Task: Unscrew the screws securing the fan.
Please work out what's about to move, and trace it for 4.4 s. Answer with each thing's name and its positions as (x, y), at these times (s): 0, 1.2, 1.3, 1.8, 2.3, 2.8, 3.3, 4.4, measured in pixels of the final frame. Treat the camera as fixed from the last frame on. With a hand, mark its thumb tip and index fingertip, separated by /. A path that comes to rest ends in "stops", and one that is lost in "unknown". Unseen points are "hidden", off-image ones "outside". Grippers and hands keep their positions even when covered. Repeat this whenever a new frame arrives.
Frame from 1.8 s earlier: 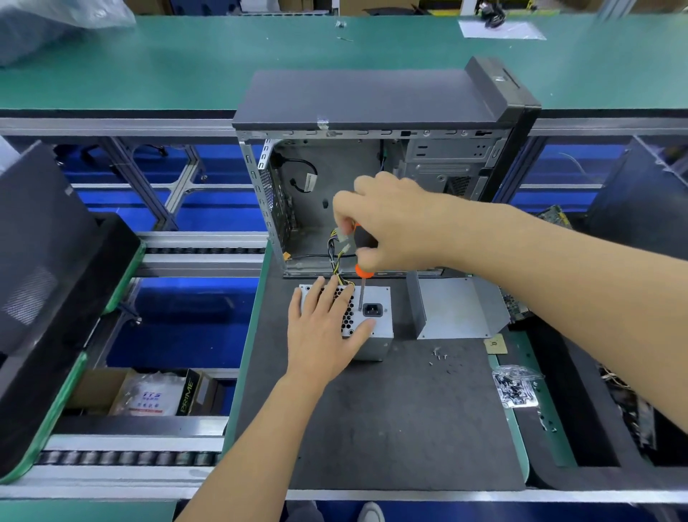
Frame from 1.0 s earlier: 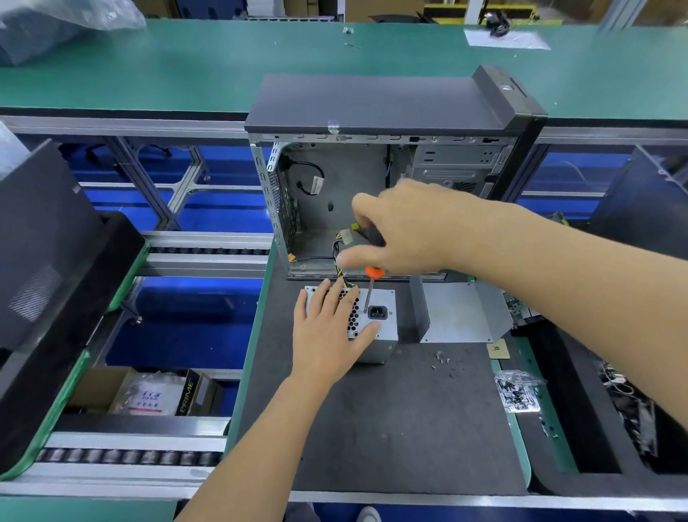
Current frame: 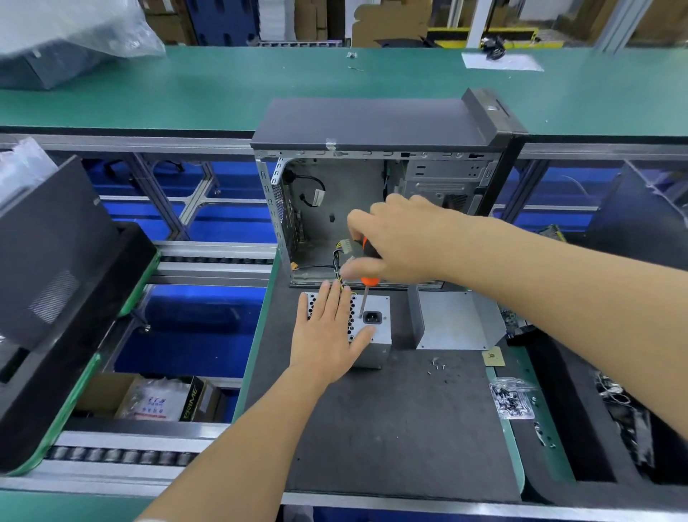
left hand: (368, 323)/(342, 284) (368, 324)/(344, 286) (368, 325)/(344, 286) (368, 325)/(345, 286) (369, 323)/(346, 286) (339, 295)/(312, 287) (356, 306)/(358, 290) (375, 348)/(362, 295)
right hand: (344, 263)/(369, 237) (341, 250)/(380, 233) (352, 248)/(370, 235) (361, 254)/(368, 240) (357, 246)/(373, 235) (372, 241)/(394, 235) (370, 245)/(377, 236) (366, 251)/(380, 243)

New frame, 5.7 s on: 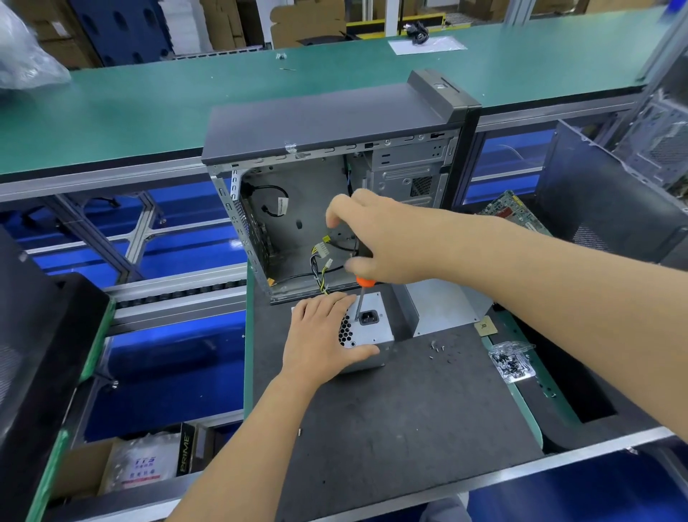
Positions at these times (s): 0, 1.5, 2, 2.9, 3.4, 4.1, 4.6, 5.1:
orange and black screwdriver: (365, 281) (360, 265) (362, 275) (368, 278) (368, 272) (395, 248) (430, 299) (438, 339)
left hand: (377, 345)/(351, 293) (383, 276)/(375, 255) (380, 283)/(376, 262) (356, 316)/(354, 310) (352, 316)/(348, 314) (385, 350)/(389, 350) (407, 369)/(417, 368) (413, 378)/(415, 369)
right hand: (348, 259)/(334, 229) (348, 243)/(355, 226) (341, 246)/(359, 221) (344, 243)/(364, 225) (354, 242)/(358, 223) (412, 215)/(420, 206) (468, 305)/(461, 308) (470, 351)/(460, 353)

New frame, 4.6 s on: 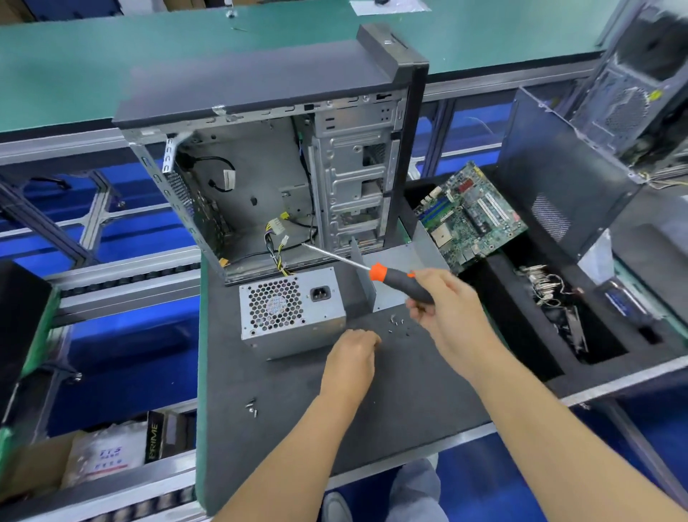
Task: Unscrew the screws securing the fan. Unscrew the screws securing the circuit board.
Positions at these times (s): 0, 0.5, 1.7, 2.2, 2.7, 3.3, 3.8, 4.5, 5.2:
orange and black screwdriver: (380, 272) (392, 312) (363, 316) (385, 349) (394, 377) (408, 376) (420, 367) (400, 361) (394, 358)
power supply unit: (292, 313) (292, 313) (303, 329) (306, 318) (306, 319) (293, 333) (295, 334) (275, 330) (275, 329)
left hand: (364, 344)/(374, 342) (371, 353)/(374, 344) (328, 345)/(302, 310) (338, 364)/(318, 337) (342, 351)/(334, 331) (345, 345)/(336, 328) (352, 332)/(339, 327) (331, 324)/(320, 319) (332, 326)/(329, 320)
right hand: (418, 277)/(410, 280) (422, 323)/(413, 325) (353, 335)/(354, 338) (382, 367)/(387, 390) (398, 397)/(401, 417) (418, 385)/(411, 374) (431, 374)/(423, 367) (413, 365)/(404, 358) (406, 361)/(395, 355)

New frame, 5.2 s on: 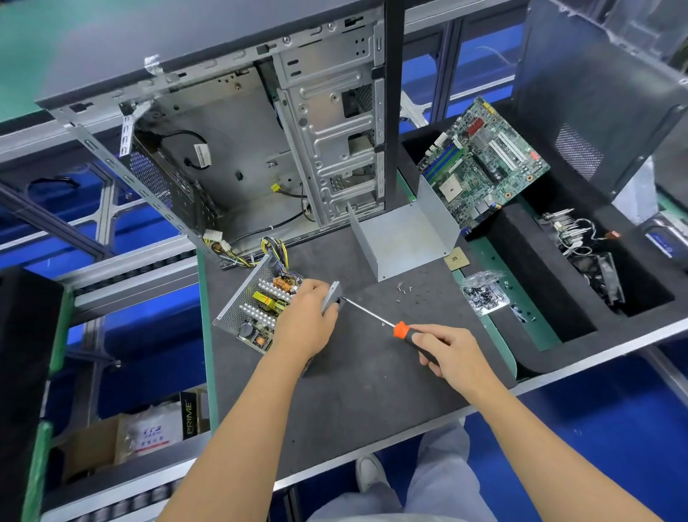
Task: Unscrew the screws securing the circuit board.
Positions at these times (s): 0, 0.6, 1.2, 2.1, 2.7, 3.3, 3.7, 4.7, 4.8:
orange and black screwdriver: (402, 330) (403, 325) (406, 316) stops
right hand: (415, 332)/(403, 327) (434, 315)/(425, 356) (431, 313)/(431, 313) (428, 316)/(432, 308) (434, 310)/(425, 333) (430, 308)/(428, 317) (438, 306)/(424, 329) (443, 308)/(432, 338) (444, 315)/(433, 332)

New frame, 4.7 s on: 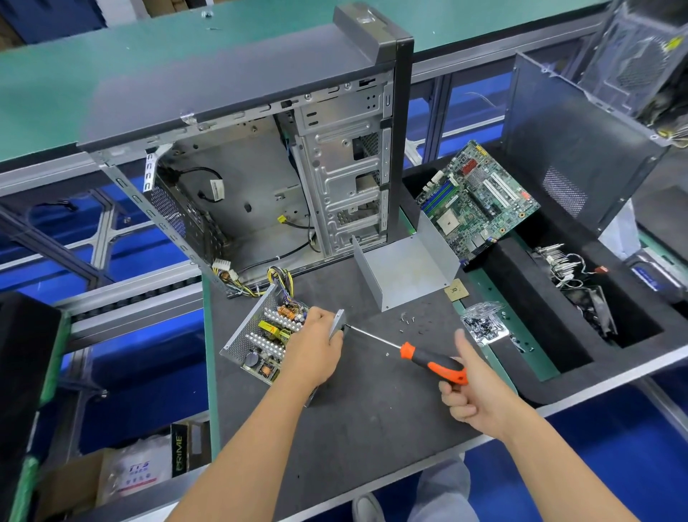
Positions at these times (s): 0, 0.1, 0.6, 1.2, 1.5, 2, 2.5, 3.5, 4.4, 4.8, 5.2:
right hand: (447, 339)/(436, 369) (447, 346)/(437, 363) (436, 348)/(440, 352) (450, 335)/(437, 368) (449, 330)/(438, 351) (448, 340)/(446, 375) (436, 339)/(435, 347) (434, 353)/(427, 359) (443, 343)/(433, 360) (449, 331)/(431, 354) (445, 333)/(429, 362)

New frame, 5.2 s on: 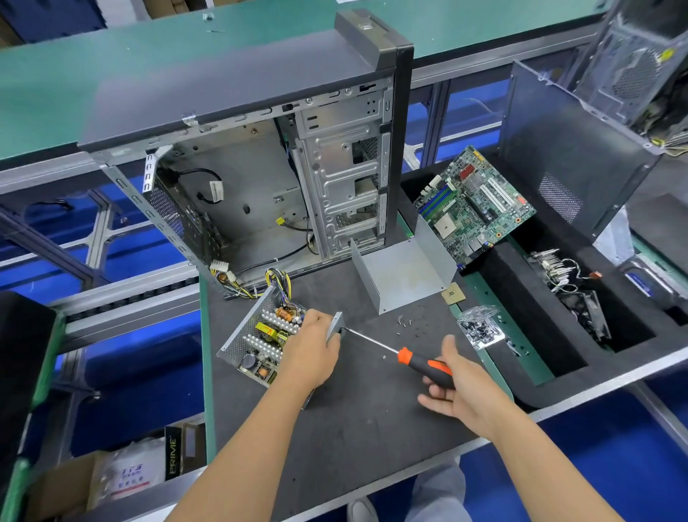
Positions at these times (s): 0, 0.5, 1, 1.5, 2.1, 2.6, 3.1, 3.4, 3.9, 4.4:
orange and black screwdriver: (405, 356) (407, 348) (406, 355) (402, 360) (405, 356) (418, 365) (420, 370) (442, 358) (455, 348) (439, 346)
small silver screw: hidden hidden hidden hidden hidden (352, 331) hidden hidden hidden (397, 356)
left hand: (335, 332)/(333, 333) (336, 332)/(333, 332) (335, 332)/(333, 331) (335, 331)/(333, 332) (336, 331)/(333, 333) (344, 337)/(334, 312) (352, 337)/(348, 341) (367, 328)/(366, 330) (398, 364)/(393, 360) (354, 335)/(328, 322)
right hand: (442, 337)/(426, 365) (456, 331)/(427, 369) (436, 343)/(427, 358) (444, 338)/(419, 368) (438, 343)/(425, 368) (447, 362)/(441, 374) (447, 365)/(444, 378) (468, 359)/(464, 371) (483, 354)/(478, 365) (466, 346)/(458, 362)

